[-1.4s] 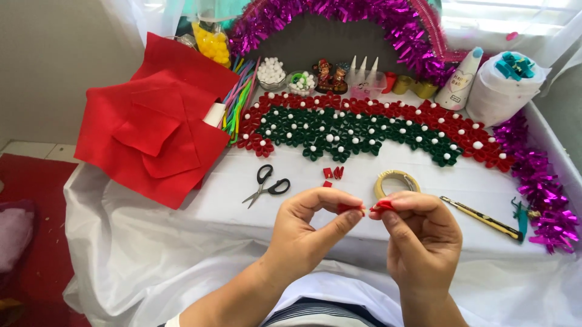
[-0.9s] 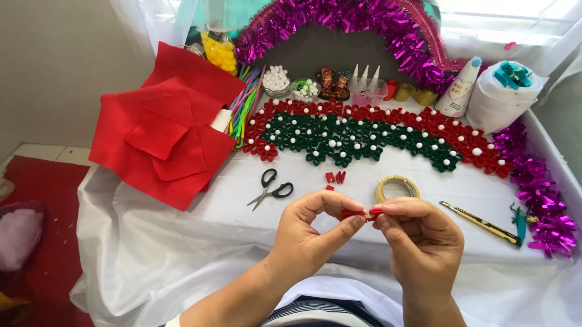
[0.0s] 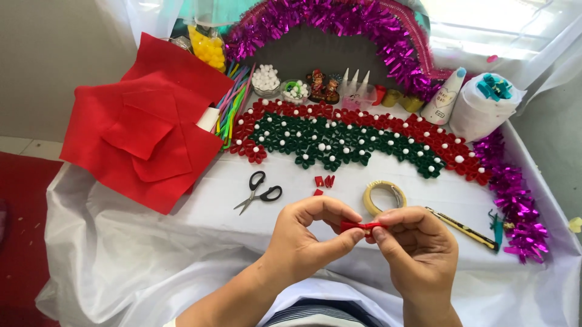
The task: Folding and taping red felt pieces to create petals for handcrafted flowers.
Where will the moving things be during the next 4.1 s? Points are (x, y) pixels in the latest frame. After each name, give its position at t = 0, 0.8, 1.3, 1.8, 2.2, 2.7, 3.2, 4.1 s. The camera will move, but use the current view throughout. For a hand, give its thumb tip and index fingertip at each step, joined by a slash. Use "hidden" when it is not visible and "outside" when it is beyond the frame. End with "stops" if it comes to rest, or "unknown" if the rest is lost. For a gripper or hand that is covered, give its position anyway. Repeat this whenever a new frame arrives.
folded red felt petal: (350, 227) (348, 222) (350, 224) (346, 224) (344, 226) (342, 216) (339, 197) (310, 181)
folded red felt petal: (373, 229) (366, 225) (372, 229) (362, 226) (362, 228) (356, 216) (350, 204) (318, 183)
left hand: (359, 239)/(358, 223) (355, 234)/(355, 220) (356, 236)/(355, 222) (355, 235)/(352, 222) (350, 238)/(352, 225) (351, 222)/(348, 214) (345, 209)/(343, 192) (314, 182)/(311, 173)
right hand: (380, 236)/(387, 222) (374, 236)/(382, 225) (368, 246)/(380, 224) (372, 238)/(377, 224) (372, 239)/(377, 225) (358, 239)/(366, 221) (347, 228)/(370, 208) (372, 189)/(367, 185)

